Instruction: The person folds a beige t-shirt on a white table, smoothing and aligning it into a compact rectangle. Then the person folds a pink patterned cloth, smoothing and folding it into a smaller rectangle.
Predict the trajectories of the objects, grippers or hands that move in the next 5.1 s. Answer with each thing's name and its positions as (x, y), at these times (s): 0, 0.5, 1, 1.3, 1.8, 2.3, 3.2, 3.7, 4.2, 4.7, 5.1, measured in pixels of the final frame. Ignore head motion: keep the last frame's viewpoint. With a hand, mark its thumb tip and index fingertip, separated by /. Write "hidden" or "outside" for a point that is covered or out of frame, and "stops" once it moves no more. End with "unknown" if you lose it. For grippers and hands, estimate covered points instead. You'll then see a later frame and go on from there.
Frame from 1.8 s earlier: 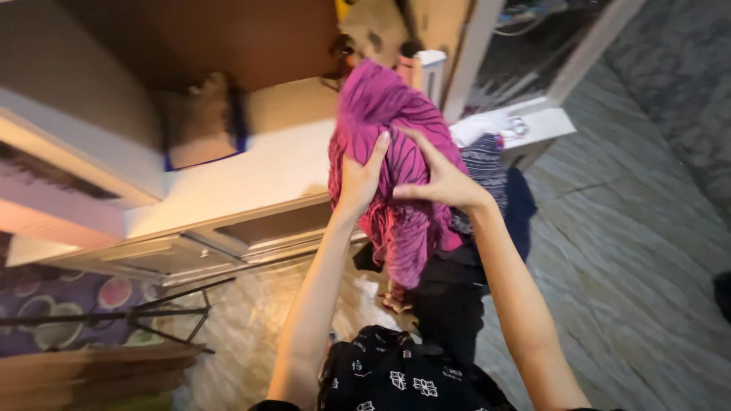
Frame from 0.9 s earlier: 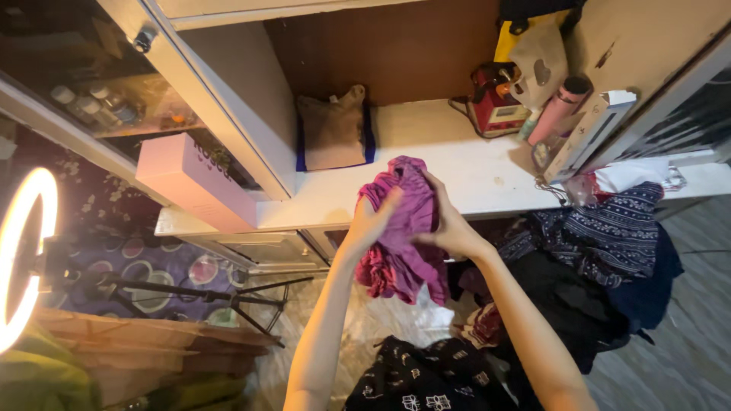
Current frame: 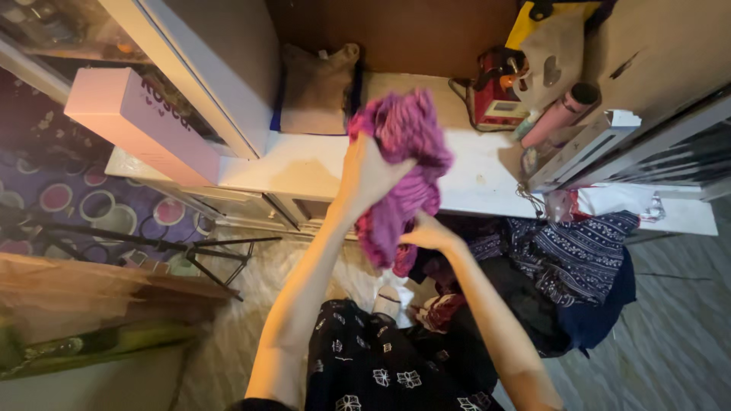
pink patterned cloth: (402, 177) (404, 191) (403, 161) (399, 170) (404, 136) (389, 171) (405, 160) (407, 168) (397, 177) (391, 164) (414, 171)
left hand: (411, 163)/(380, 128) (386, 225)/(389, 206) (405, 120)/(398, 97) (374, 136)/(380, 130) (393, 134)/(374, 86) (382, 160)/(358, 140) (403, 122)/(375, 95) (384, 148)/(384, 153) (374, 110)/(387, 106) (359, 142)/(326, 128) (392, 173)/(385, 160)
right hand: (391, 240)/(395, 197) (423, 143)/(417, 134) (398, 193)/(412, 163) (441, 128)/(432, 120) (390, 169)/(416, 147) (440, 144)/(432, 144) (437, 148)/(433, 151) (453, 143)/(455, 148) (396, 190)/(403, 169) (428, 124)/(421, 133) (472, 152)/(464, 129)

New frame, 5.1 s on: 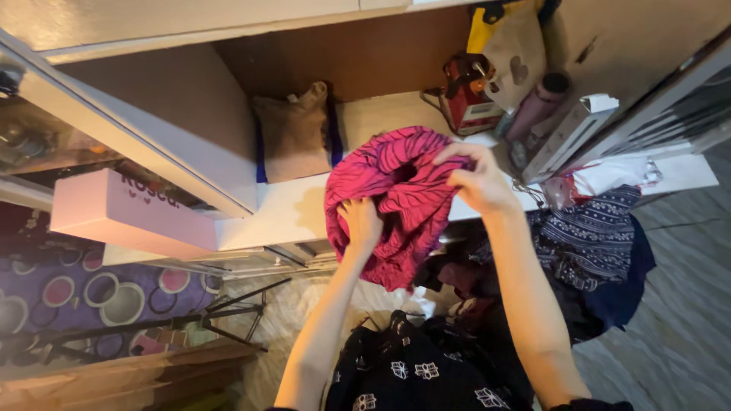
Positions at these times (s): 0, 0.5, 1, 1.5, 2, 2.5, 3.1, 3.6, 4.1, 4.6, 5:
pink patterned cloth: (397, 205) (391, 203) (399, 200) (403, 201) (413, 197) (384, 201) (408, 209) (423, 208) (396, 213) (398, 219) (410, 215)
left hand: (377, 206)/(367, 194) (421, 188)/(424, 168) (334, 178)/(327, 180) (399, 217)/(390, 189) (378, 154)/(389, 134) (353, 154)/(368, 131) (399, 213)/(386, 192) (401, 178)/(403, 174) (398, 180)/(385, 124) (380, 201)/(377, 181) (407, 232)/(383, 171)
right hand: (450, 183)/(437, 163) (441, 171)/(427, 170) (480, 144)/(467, 134) (472, 143)/(444, 132) (458, 156)/(487, 130) (413, 162)/(421, 151) (459, 138)/(451, 135) (469, 166)/(480, 125) (407, 194)/(410, 180) (443, 153)/(423, 148) (456, 151)/(434, 144)

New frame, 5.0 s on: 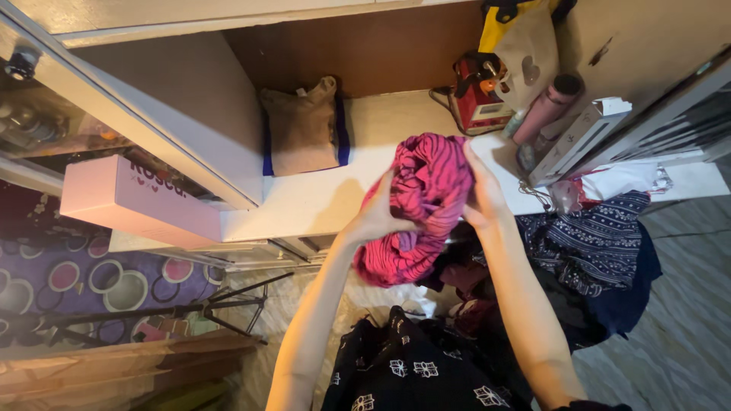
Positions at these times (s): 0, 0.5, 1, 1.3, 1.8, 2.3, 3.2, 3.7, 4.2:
pink patterned cloth: (420, 208) (418, 196) (410, 220) (404, 211) (409, 219) (399, 212) (386, 213) (386, 212) (395, 205)
left hand: (417, 225)/(394, 164) (368, 157)/(377, 158) (375, 156)/(358, 138) (434, 215)/(399, 164) (412, 198)/(414, 186) (375, 192)/(393, 175) (373, 191)/(385, 174) (370, 192)/(385, 176) (372, 180)/(374, 158)
right hand: (469, 144)/(446, 137) (467, 160)/(481, 142) (456, 157)/(446, 163) (436, 165)/(427, 161) (440, 174)/(435, 164) (433, 163)/(429, 158) (405, 184)/(400, 170) (411, 188)/(403, 186) (457, 162)/(447, 164)

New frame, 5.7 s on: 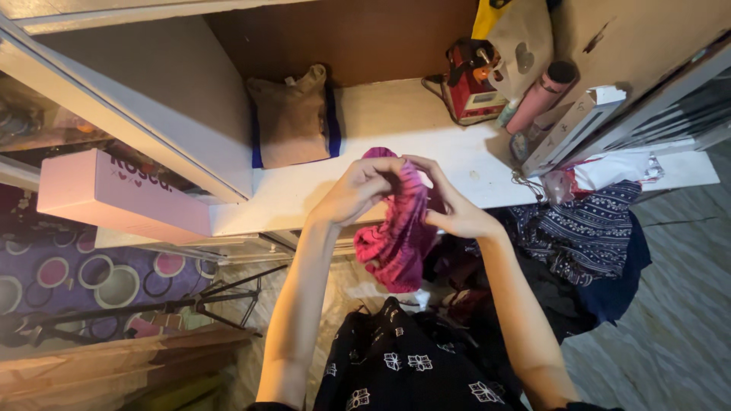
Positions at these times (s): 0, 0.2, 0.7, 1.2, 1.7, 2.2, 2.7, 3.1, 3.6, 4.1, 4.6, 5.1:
pink patterned cloth: (397, 226) (400, 213) (390, 206) (396, 216) (381, 205) (365, 206) (383, 192) (407, 205) (425, 210) (419, 214) (400, 201) (411, 187)
left hand: (391, 189)/(407, 176) (385, 211)/(390, 137) (377, 201)/(343, 125) (417, 215)/(385, 141) (343, 187)/(305, 131) (364, 195)/(325, 128) (343, 182)/(295, 128) (369, 209)/(364, 145) (355, 212)/(349, 199) (335, 234)/(346, 172) (314, 208)/(322, 189) (304, 157)/(301, 161)
right hand: (422, 216)/(411, 162) (430, 197)/(426, 158) (458, 147)/(464, 139) (391, 187)/(380, 156) (513, 152)/(516, 109) (417, 177)/(396, 190) (484, 141)/(501, 121) (434, 173)/(441, 166) (484, 170)/(480, 159) (542, 120)/(537, 126) (504, 161)/(511, 129) (521, 153)/(517, 143)

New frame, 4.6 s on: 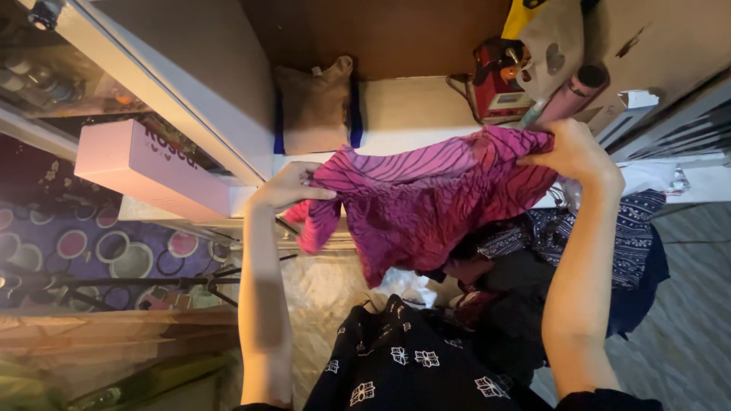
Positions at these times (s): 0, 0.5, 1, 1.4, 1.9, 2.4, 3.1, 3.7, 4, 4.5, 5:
pink patterned cloth: (417, 196) (429, 183) (420, 193) (416, 215) (401, 171) (394, 194) (399, 205) (407, 224) (420, 200) (408, 204) (411, 205)
left hand: (332, 198)/(340, 180) (325, 148)/(322, 151) (317, 150)/(309, 143) (311, 182)/(310, 167) (320, 105)/(348, 112) (328, 198)/(338, 182) (356, 202)/(339, 191) (333, 191)/(343, 190) (320, 171)/(333, 161) (290, 152)/(299, 149) (294, 172)/(302, 167)
right hand: (523, 162)/(531, 130) (540, 155)/(537, 145) (524, 153)/(527, 146) (506, 214)/(510, 185) (473, 112)/(464, 113) (460, 212)/(452, 203) (460, 190)/(459, 194) (481, 203)/(475, 197) (544, 156)/(517, 151) (558, 150)/(540, 145) (546, 155)/(536, 161)

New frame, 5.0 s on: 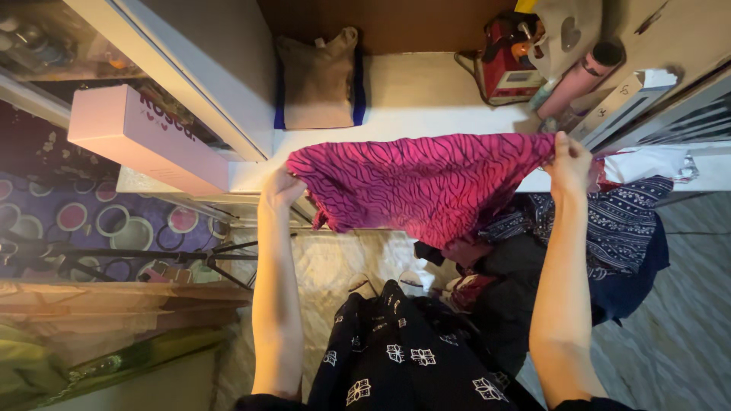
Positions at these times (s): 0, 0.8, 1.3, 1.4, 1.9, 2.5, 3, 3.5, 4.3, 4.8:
pink patterned cloth: (417, 185) (412, 190) (404, 173) (405, 172) (412, 181) (405, 152) (395, 127) (389, 152) (388, 162) (385, 157)
left hand: (297, 151)/(305, 146) (278, 167)/(271, 145) (256, 148)/(246, 125) (253, 145)/(247, 130) (262, 147)/(258, 146) (239, 75)/(222, 68) (288, 75)/(265, 60) (324, 185)/(296, 189) (284, 213)/(262, 206) (333, 150)/(302, 131)
right hand: (560, 131)/(548, 137) (543, 153)/(531, 129) (574, 128)/(578, 118) (579, 123)/(584, 115) (568, 129)/(571, 127) (616, 68)/(619, 66) (509, 81)/(516, 75) (467, 176)/(467, 167) (492, 207)/(495, 198) (416, 139)/(430, 101)

